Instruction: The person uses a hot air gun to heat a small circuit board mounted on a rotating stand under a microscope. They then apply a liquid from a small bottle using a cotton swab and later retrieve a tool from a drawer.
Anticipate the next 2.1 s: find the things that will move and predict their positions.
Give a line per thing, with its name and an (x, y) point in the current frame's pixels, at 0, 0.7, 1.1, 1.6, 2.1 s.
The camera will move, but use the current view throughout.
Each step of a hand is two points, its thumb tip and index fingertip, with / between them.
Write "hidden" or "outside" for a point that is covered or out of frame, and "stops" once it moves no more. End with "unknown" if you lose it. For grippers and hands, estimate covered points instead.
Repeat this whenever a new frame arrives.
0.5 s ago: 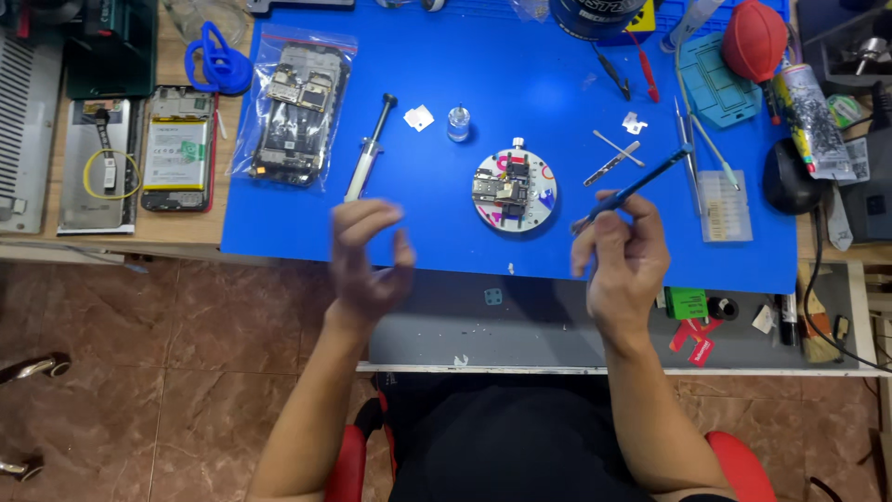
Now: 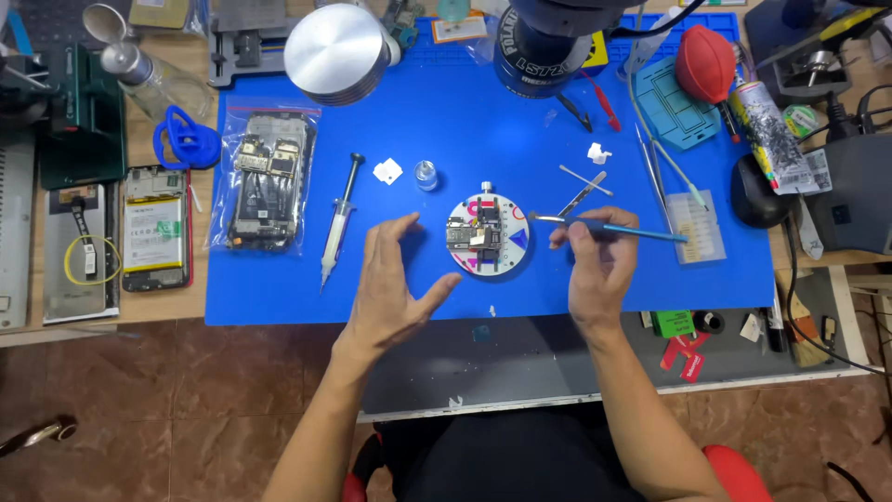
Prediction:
blue-handled brush: (610, 229) (569, 264) (588, 262) (588, 265) (415, 234)
left hand: (457, 277)/(417, 215) (473, 296)/(429, 228) (489, 294)/(436, 210) (488, 293)/(456, 213) (447, 247)/(441, 223)
right hand: (574, 219)/(582, 218) (552, 251)/(559, 240) (571, 252)/(584, 238) (559, 253)/(557, 249) (560, 235)/(566, 206)

